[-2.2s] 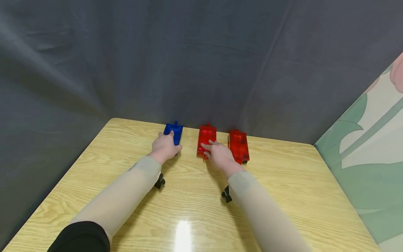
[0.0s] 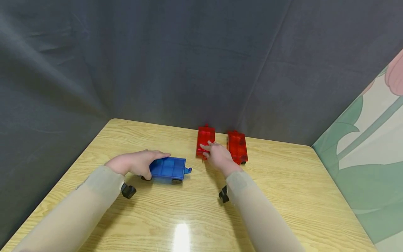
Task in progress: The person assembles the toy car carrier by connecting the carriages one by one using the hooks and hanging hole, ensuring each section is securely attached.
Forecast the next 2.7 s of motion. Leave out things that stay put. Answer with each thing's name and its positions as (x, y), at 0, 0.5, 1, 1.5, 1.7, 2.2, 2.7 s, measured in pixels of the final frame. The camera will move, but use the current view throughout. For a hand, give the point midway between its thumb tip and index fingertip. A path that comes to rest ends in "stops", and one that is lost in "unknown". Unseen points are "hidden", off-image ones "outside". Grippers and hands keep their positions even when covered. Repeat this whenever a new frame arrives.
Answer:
blue toy carriage: (163, 169) (158, 175) (157, 175) (156, 175) (156, 175) (156, 175) hidden
left hand: (164, 165) (158, 172) (157, 172) (169, 172) stops
right hand: (206, 150) (206, 150) (206, 150) (206, 150) (206, 150) (213, 147) (215, 136)

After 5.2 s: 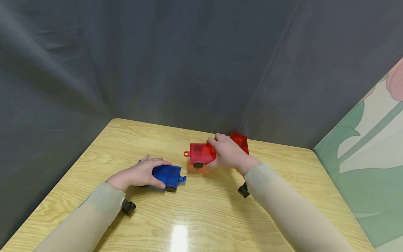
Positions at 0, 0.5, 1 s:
red toy carriage: (210, 155) (209, 167) (210, 174)
right hand: (211, 156) (209, 168) (211, 175)

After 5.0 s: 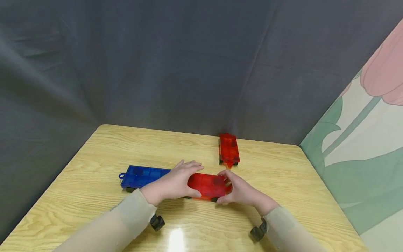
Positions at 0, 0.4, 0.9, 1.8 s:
left hand: (207, 181) (217, 186) stops
right hand: (221, 188) (222, 188) (222, 187) (234, 141)

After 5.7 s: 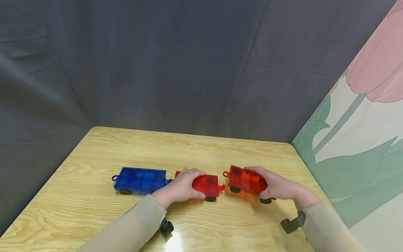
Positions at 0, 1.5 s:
right hand: (256, 183) (254, 191)

